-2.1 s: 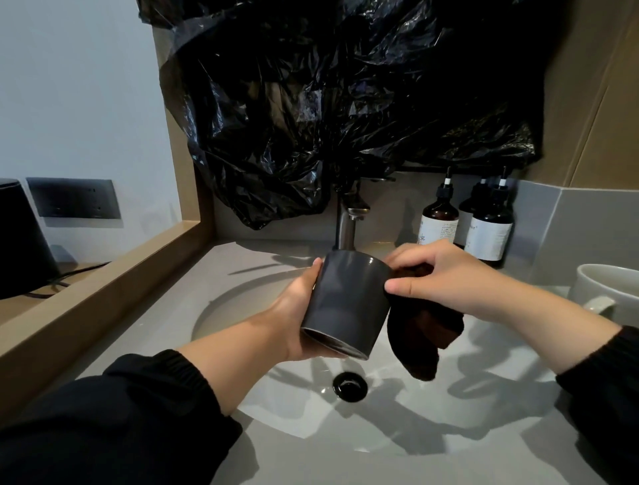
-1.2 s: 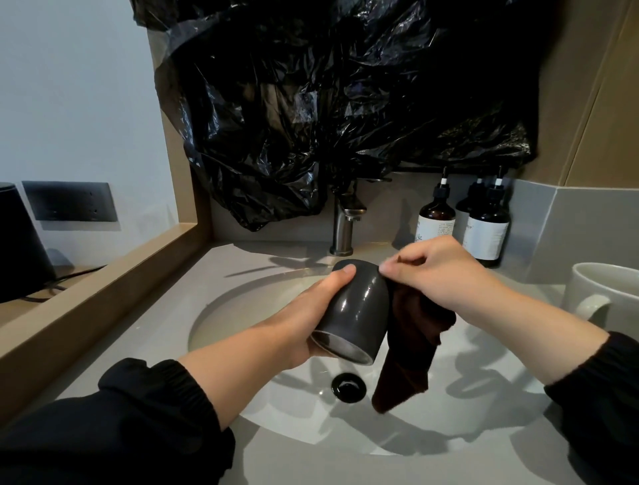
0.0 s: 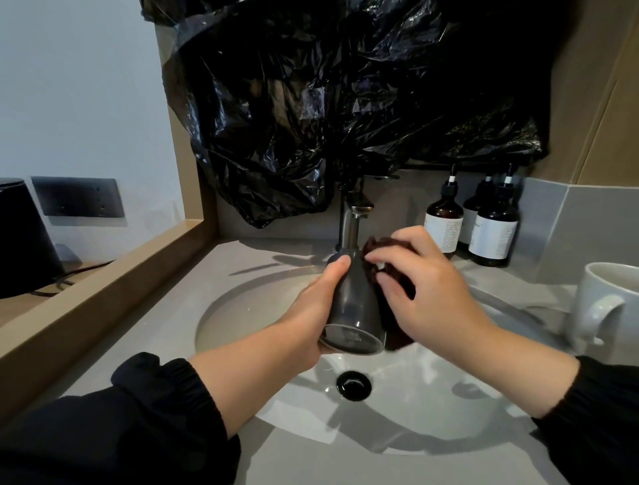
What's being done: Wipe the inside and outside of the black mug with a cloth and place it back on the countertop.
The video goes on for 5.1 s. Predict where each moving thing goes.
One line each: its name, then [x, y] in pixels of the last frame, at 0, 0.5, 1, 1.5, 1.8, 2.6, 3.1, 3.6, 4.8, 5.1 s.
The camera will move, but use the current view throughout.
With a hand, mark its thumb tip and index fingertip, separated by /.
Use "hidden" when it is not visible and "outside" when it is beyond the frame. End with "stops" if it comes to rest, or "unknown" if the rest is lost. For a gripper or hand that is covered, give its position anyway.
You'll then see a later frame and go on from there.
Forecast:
black ceramic mug: [353, 305] [351, 307] [356, 294] [366, 311] [369, 327] [344, 304] [340, 285] [351, 277] [344, 297] [334, 288]
dark brown cloth: [391, 300] [386, 308] [411, 312] [449, 349] [444, 349] [375, 322] [379, 349] [438, 326] [385, 280] [367, 300]
left hand: [352, 256]/[362, 279] [350, 254]/[363, 279] [344, 248]/[364, 278] [360, 260]/[395, 310] [391, 289]/[384, 302] [356, 258]/[374, 295] [335, 245]/[363, 278] [335, 241]/[363, 268] [345, 247]/[355, 273] [327, 242]/[347, 275]
right hand: [379, 271]/[368, 257] [364, 296]/[351, 278] [394, 254]/[388, 243] [399, 313]/[395, 289] [389, 311]/[387, 298] [352, 309]/[349, 309] [358, 291]/[356, 291] [396, 242]/[394, 266] [359, 271]/[361, 246] [367, 309]/[351, 293]

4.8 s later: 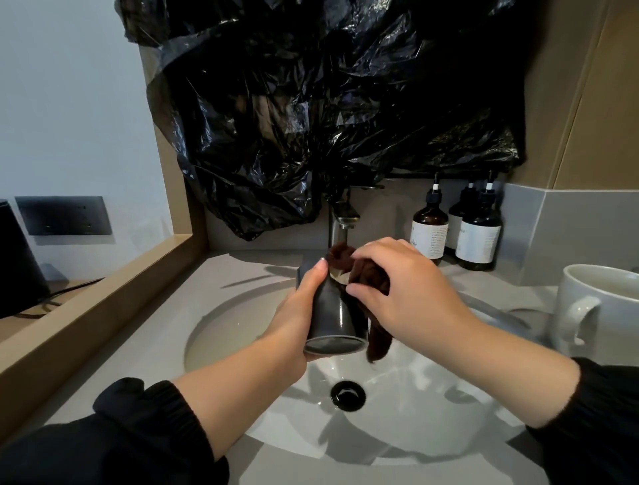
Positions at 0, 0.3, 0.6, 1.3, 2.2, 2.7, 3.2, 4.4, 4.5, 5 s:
black ceramic mug: [332, 308] [322, 299] [318, 296] [345, 310] [338, 293] [347, 305] [350, 312] [400, 364] [400, 369] [379, 348]
dark brown cloth: [371, 290] [354, 310] [355, 372] [399, 326] [412, 338] [413, 342] [423, 371] [445, 379] [443, 381] [432, 351]
left hand: [332, 259]/[343, 284] [314, 254]/[335, 285] [313, 253]/[339, 283] [339, 263]/[352, 292] [319, 251]/[339, 273] [343, 261]/[343, 279] [345, 265]/[368, 299] [360, 360]/[351, 370] [356, 359]/[350, 372] [366, 336]/[357, 352]
right hand: [345, 282]/[347, 257] [355, 319]/[339, 304] [348, 304]/[331, 281] [394, 270]/[377, 256] [402, 278]/[388, 269] [410, 259]/[393, 251] [384, 314]/[378, 298] [385, 326]/[399, 326] [381, 331]/[390, 328] [406, 257]/[411, 273]

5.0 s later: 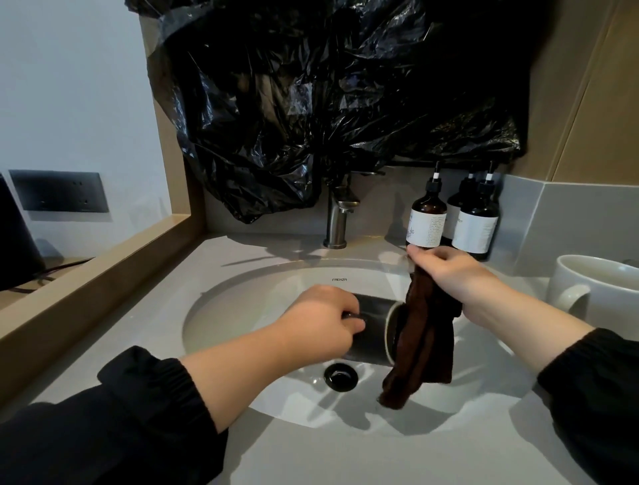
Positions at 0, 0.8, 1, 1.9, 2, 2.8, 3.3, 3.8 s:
black ceramic mug: [373, 329] [361, 312] [366, 308] [360, 310] [366, 308] [351, 266] [367, 288] [375, 307]
dark brown cloth: [424, 335] [416, 337] [433, 341] [401, 331] [434, 334] [397, 341] [435, 362] [444, 368]
left hand: [361, 317]/[352, 332] [339, 285]/[339, 302] [344, 288]/[342, 305] [339, 283]/[336, 302] [340, 280]/[338, 299] [303, 260]/[309, 272] [322, 280]/[328, 286] [357, 326]/[346, 326]
right hand: [404, 243]/[407, 259] [369, 281]/[363, 274] [392, 290]/[385, 282] [384, 283]/[381, 271] [400, 266]/[398, 253] [397, 282]/[372, 257] [398, 281]/[404, 286] [406, 289]/[414, 300]

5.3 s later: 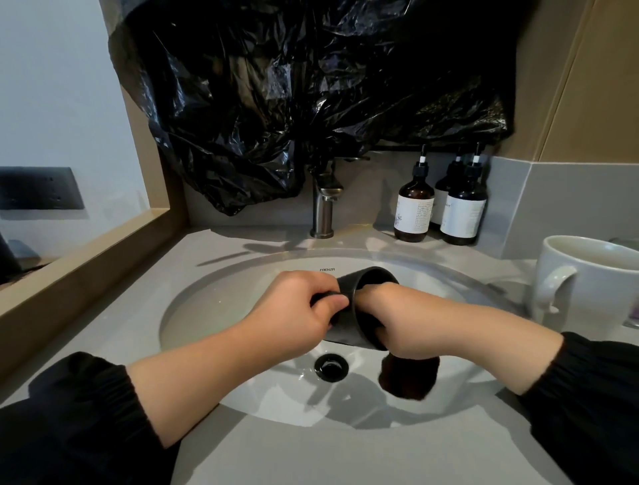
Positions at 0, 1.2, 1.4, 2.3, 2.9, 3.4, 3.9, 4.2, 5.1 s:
black ceramic mug: [352, 310] [345, 327] [344, 316] [356, 291] [366, 297] [350, 324] [354, 308] [352, 306] [348, 293]
dark brown cloth: [408, 372] [387, 389] [401, 368] [383, 347] [434, 350] [437, 371] [401, 380] [406, 376] [394, 354]
left hand: [337, 294]/[333, 315] [342, 292]/[333, 316] [335, 283]/[329, 308] [352, 294]/[337, 310] [354, 313]/[338, 235] [348, 371]/[365, 274] [354, 354]/[374, 253] [348, 351]/[370, 253] [348, 340]/[362, 239]
right hand: [370, 325]/[358, 327] [354, 333]/[336, 328] [367, 311]/[346, 300] [373, 252]/[356, 285] [366, 284]/[387, 295] [360, 335]/[358, 328] [359, 308]/[356, 319] [381, 323]/[355, 323] [362, 278]/[344, 274]

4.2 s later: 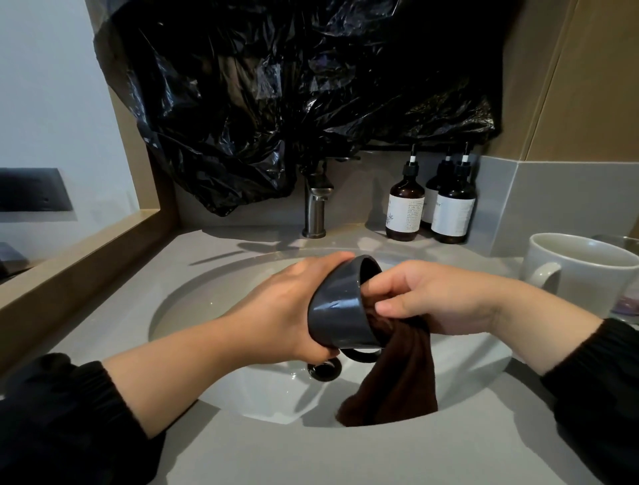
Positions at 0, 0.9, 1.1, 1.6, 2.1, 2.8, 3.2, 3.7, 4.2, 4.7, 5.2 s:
black ceramic mug: [342, 305] [339, 293] [340, 296] [332, 287] [334, 322] [328, 305] [325, 288] [319, 285] [354, 290] [347, 303] [403, 248]
dark brown cloth: [395, 374] [384, 353] [381, 355] [427, 278] [408, 351] [411, 359] [433, 333] [412, 355] [437, 355] [418, 365] [515, 347]
left hand: [339, 350]/[360, 253] [339, 340]/[352, 239] [334, 335]/[354, 243] [329, 334]/[329, 241] [320, 367]/[349, 288] [334, 332]/[339, 284] [324, 304]/[331, 275] [303, 288]/[343, 285] [339, 277]/[337, 285] [330, 273]/[339, 297] [358, 230]/[374, 251]
right hand: [371, 321]/[346, 322] [353, 277]/[335, 273] [349, 281]/[332, 282] [402, 218]/[393, 199] [395, 292]/[366, 308] [376, 287]/[327, 276] [401, 269]/[366, 268] [347, 291]/[330, 259] [361, 290]/[366, 289] [346, 291]/[353, 280] [492, 184]/[492, 189]

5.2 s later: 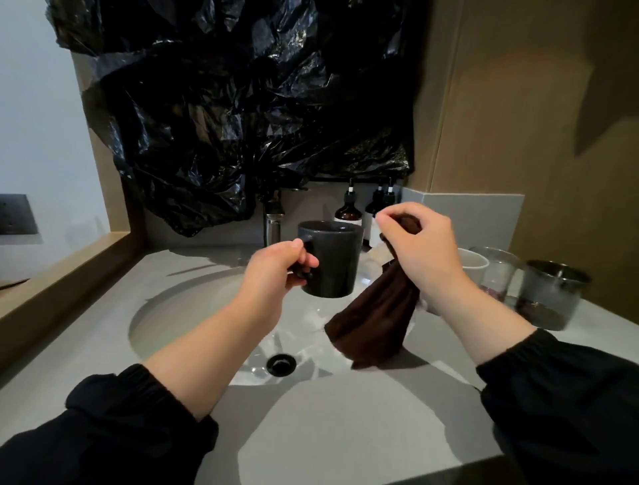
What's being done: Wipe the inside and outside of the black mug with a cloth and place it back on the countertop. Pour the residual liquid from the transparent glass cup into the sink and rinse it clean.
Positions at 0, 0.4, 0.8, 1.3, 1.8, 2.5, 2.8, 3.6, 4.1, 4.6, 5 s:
black ceramic mug: [329, 258] [482, 270] [541, 317] [539, 314] [541, 315] [541, 315] [541, 315] hidden hidden hidden hidden
dark brown cloth: [379, 312] [613, 308] outside [632, 334] [634, 319] [634, 319] [634, 319] hidden hidden hidden hidden
clear glass cup: [494, 274] [494, 274] [494, 274] [494, 274] [494, 274] [492, 232] [424, 189] [284, 273] [281, 280] [288, 268] [276, 262]
left hand: [296, 246]/[304, 260] [441, 256]/[453, 272] [509, 295]/[535, 317] [518, 315]/[537, 324] [503, 242]/[498, 215] [503, 233]/[487, 208] [439, 183]/[417, 163] [283, 270]/[266, 258] [280, 303]/[272, 276] [286, 285]/[267, 255] [278, 256]/[267, 254]
right hand: [378, 214]/[374, 218] [589, 175]/[581, 179] outside [605, 267]/[583, 264] [571, 238]/[562, 237] [528, 237]/[526, 245] [466, 201]/[463, 189] [299, 255]/[293, 271] [277, 259]/[286, 262] [302, 247]/[299, 262] [295, 257]/[277, 283]

